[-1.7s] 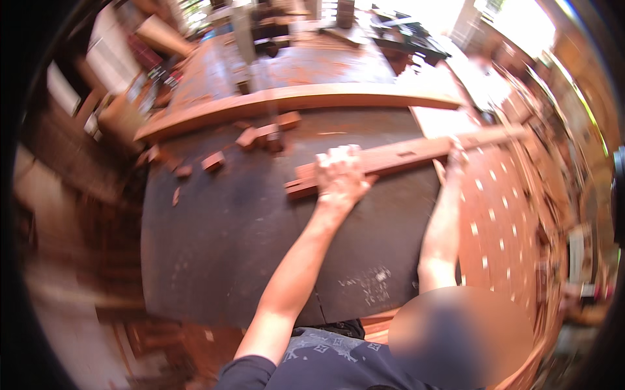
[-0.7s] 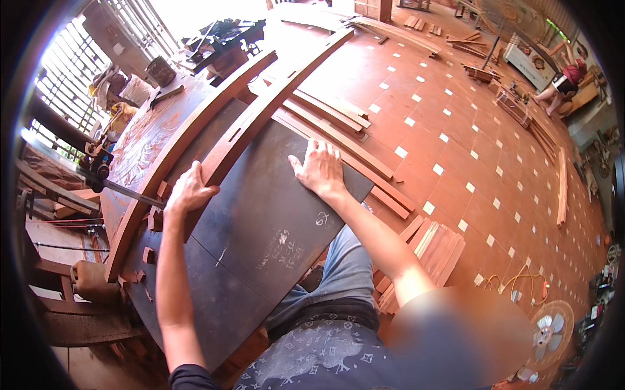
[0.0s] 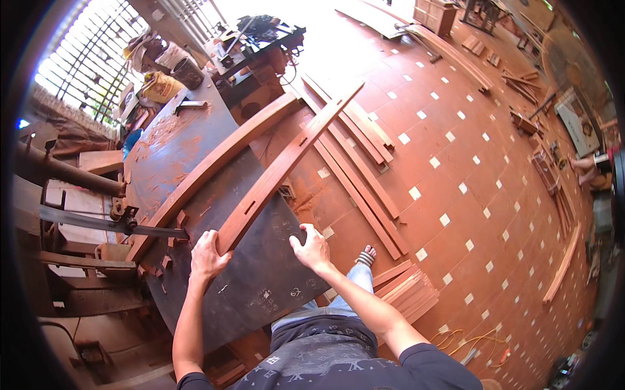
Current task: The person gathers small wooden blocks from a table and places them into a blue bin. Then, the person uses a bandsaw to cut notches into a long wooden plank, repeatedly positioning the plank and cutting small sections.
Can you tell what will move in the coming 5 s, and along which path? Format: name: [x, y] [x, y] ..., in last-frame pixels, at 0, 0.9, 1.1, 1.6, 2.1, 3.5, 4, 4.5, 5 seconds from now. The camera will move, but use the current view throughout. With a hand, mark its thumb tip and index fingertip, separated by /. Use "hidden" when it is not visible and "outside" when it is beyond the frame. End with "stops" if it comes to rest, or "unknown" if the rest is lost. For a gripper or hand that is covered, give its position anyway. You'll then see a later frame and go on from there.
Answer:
long mortised wooden plank: [288, 161] [357, 142] [372, 131] [377, 117] [368, 107] [346, 103] stops
long mortised wooden plank: [208, 169] [208, 169] [208, 169] [208, 169] [208, 169] [208, 169] [215, 170] [301, 140] [342, 147]
left hand: [230, 253]/[216, 240] [351, 208]/[333, 207] [385, 175]/[369, 183] [411, 147]/[409, 152] [403, 151]/[400, 158] [381, 208]/[380, 215] [348, 221]/[346, 227] [305, 150]/[313, 151] [342, 156]/[344, 132]
right hand: [291, 238]/[304, 225] [345, 154]/[351, 161] [365, 142]/[373, 146] [420, 150]/[421, 148] [416, 151]/[412, 141] [278, 106]/[272, 96] [288, 128]/[286, 116] [419, 115]/[413, 103] [451, 79]/[441, 67]

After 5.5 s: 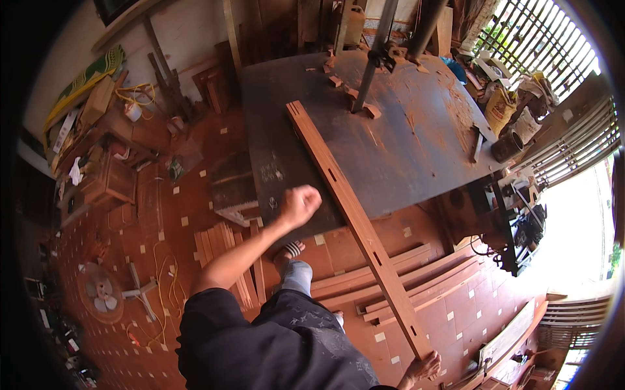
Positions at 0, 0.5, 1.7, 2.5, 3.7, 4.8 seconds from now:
long mortised wooden plank: [363, 232] [339, 193] [374, 222] [367, 212] [333, 170] [372, 161]
left hand: [318, 195]/[318, 196] [279, 110]/[288, 102] [280, 108]/[289, 90] [289, 102]/[293, 99] [297, 104]/[298, 102] [337, 107]/[337, 106]
right hand: [424, 355]/[434, 352] [419, 353]/[434, 355] [302, 224]/[305, 246] [311, 233]/[312, 252] [348, 278]/[344, 277] [424, 259]/[425, 262]

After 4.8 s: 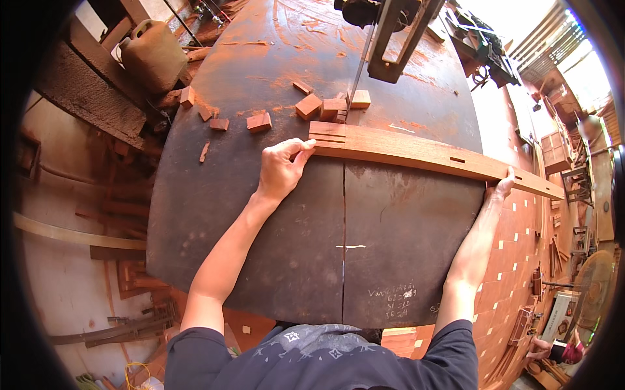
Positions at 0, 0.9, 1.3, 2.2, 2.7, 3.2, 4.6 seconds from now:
left hand: [311, 147]/[309, 145] [312, 142]/[312, 141] [313, 140]/[313, 140] [313, 139]/[314, 138] [313, 138]/[314, 138] [312, 136]/[313, 136] [310, 134]/[312, 133]

